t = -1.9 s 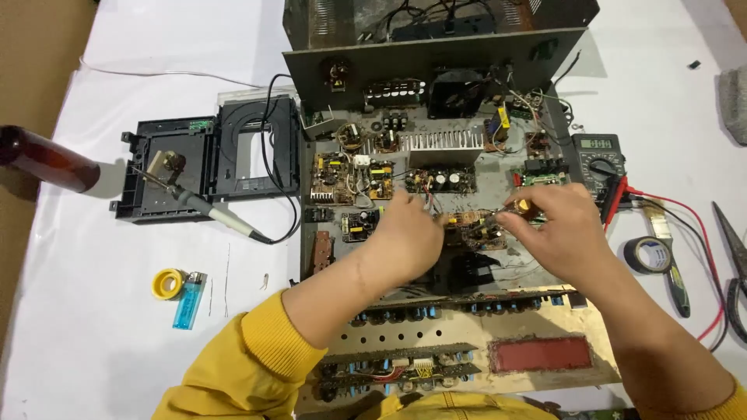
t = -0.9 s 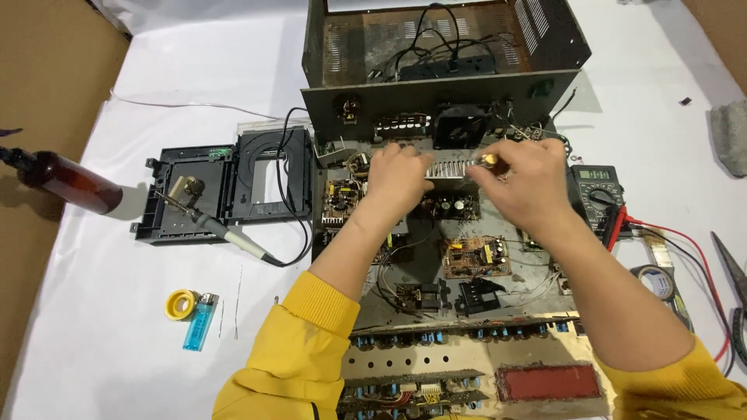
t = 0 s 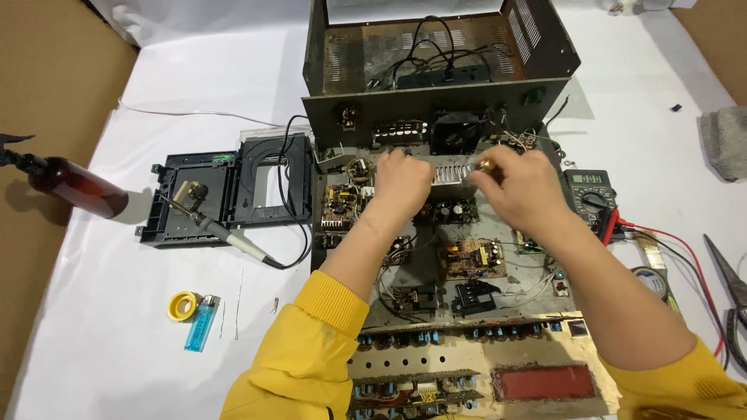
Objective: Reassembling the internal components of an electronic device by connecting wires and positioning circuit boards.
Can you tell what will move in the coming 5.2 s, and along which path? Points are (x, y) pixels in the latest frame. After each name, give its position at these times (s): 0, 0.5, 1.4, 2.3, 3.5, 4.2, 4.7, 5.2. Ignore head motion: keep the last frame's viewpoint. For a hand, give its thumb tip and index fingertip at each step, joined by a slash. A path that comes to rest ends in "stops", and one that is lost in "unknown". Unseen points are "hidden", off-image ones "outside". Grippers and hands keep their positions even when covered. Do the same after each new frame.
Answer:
screwdriver with yellow and black handle: (484, 168) (519, 174) (447, 190) (451, 194) (459, 188) (455, 197) (472, 183) (466, 187)
left hand: (420, 179)/(418, 186) (420, 191)/(418, 188) (410, 201)/(412, 204) (412, 201)/(417, 196) (419, 201)/(413, 209) (422, 206)/(412, 219) stops
right hand: (472, 174)/(478, 164) (506, 177)/(514, 167) (443, 195)/(444, 185) (444, 198)/(446, 188) (449, 186)/(454, 184) (448, 199)/(447, 190) (460, 181)/(467, 181) (455, 187)/(464, 185)

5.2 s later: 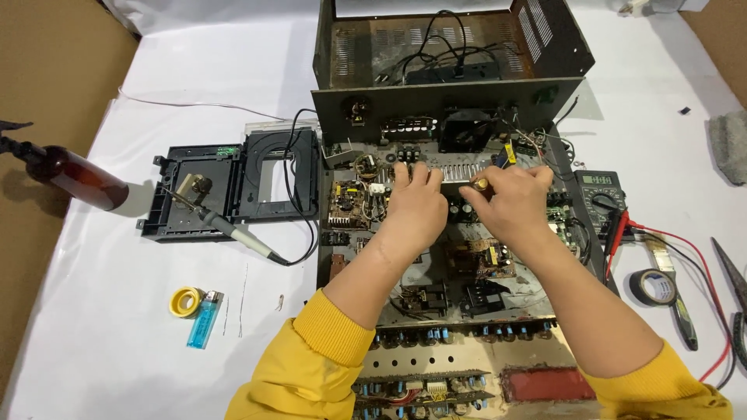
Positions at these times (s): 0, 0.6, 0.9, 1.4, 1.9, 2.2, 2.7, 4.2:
screwdriver with yellow and black handle: (479, 186) (493, 180) (492, 179) (487, 181) (488, 193) (501, 196) (492, 187) (523, 183)
right hand: (466, 185)/(476, 183) (479, 178)/(482, 175) (479, 180)/(481, 179) (477, 182)/(483, 180) (486, 199)/(485, 191) (498, 202)/(497, 194) (482, 193)/(496, 185) (505, 188)/(514, 184)

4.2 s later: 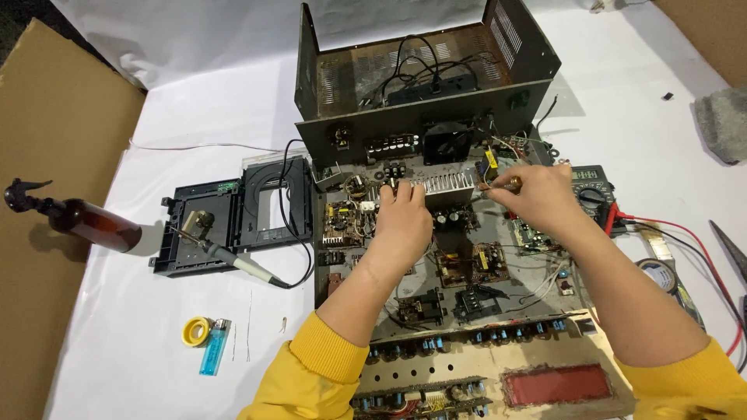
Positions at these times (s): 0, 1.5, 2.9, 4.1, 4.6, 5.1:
screwdriver with yellow and black handle: (504, 186) (501, 207) (491, 205) (501, 179) (463, 178) (455, 187)
right hand: (487, 192)/(496, 187) (494, 210)/(497, 204) (483, 212)/(482, 202) (477, 186)/(488, 185) (450, 187)/(456, 180) (442, 200)/(457, 191)

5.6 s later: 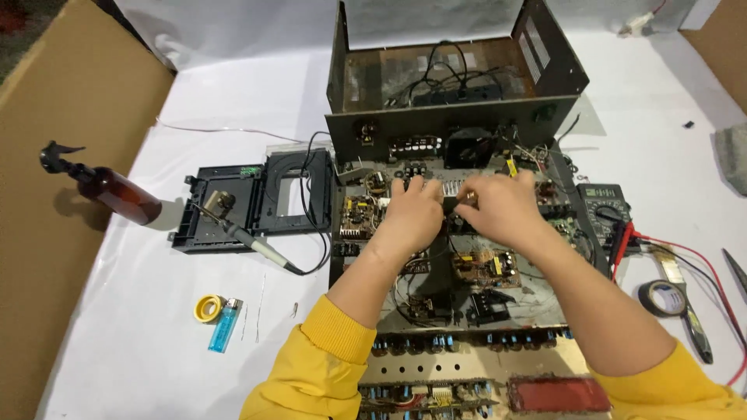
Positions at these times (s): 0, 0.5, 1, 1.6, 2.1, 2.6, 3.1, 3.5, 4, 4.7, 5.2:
screwdriver with yellow and black handle: (467, 198) (472, 194) (449, 205) (458, 205) (450, 200) (458, 208) (454, 202) (462, 198) (480, 210) (492, 202) (501, 220)
right hand: (459, 208)/(462, 200) (460, 199)/(464, 194) (448, 213)/(447, 207) (445, 209)/(452, 210) (443, 209)/(448, 206) (451, 222)/(450, 211) (450, 214)/(452, 214) (448, 209)/(455, 208) (468, 214)/(470, 209) (475, 211)/(482, 205) (488, 224)/(488, 220)

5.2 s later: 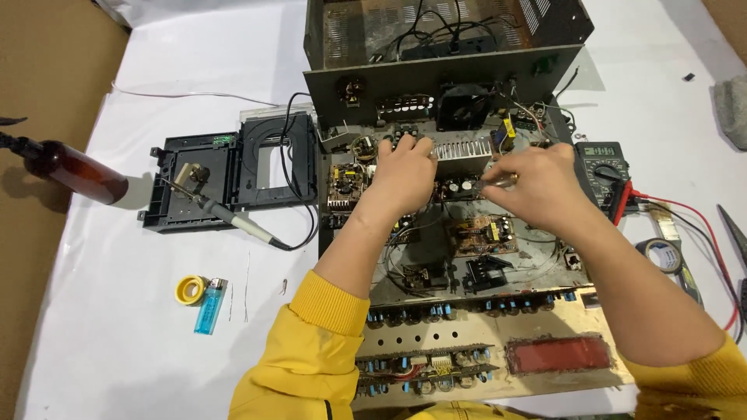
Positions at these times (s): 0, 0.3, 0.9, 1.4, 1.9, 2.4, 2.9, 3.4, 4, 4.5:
screwdriver with yellow and black handle: (500, 181) (489, 194) (501, 201) (508, 191) (516, 185) (510, 186) (521, 187) (532, 189) (526, 172) (536, 176)
left hand: (431, 167)/(421, 181) (430, 168)/(421, 178) (429, 170)/(422, 178) (428, 184)/(421, 175) (427, 183)/(422, 182) (431, 179)/(426, 183) (435, 178)/(431, 180) (434, 182)/(427, 180) stops
right hand: (486, 185)/(486, 181) (484, 198)/(482, 189) (487, 204)/(506, 202) (502, 199)/(507, 187) (508, 191)/(522, 187) (507, 194)/(515, 178) (492, 214)/(495, 223) (527, 192)/(529, 185) (528, 175)/(525, 169) (528, 179)/(527, 173)

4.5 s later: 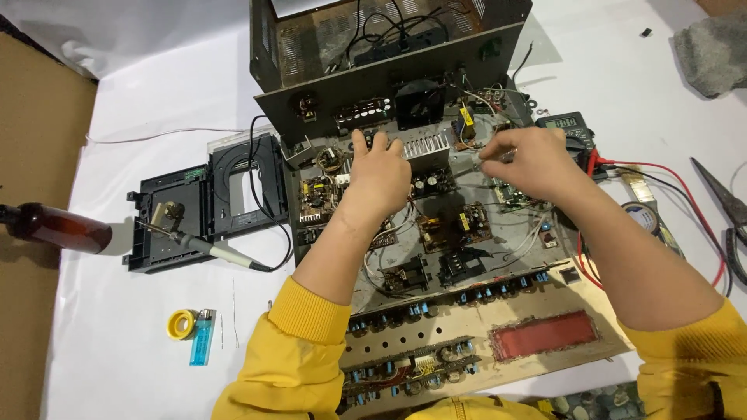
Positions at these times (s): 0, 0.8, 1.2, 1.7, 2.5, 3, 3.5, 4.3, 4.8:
screwdriver with yellow and black handle: (490, 161) (483, 151) (484, 146) (476, 148) (470, 152) (469, 154) (465, 160) (478, 159) (481, 161)
right hand: (482, 166)/(482, 159) (466, 164)/(473, 153) (462, 156)/(479, 147) (453, 159)/(464, 151) (455, 166)/(462, 157) (454, 166)/(460, 157) (456, 166)/(458, 159) (465, 166)/(470, 161) (469, 167)/(469, 162)

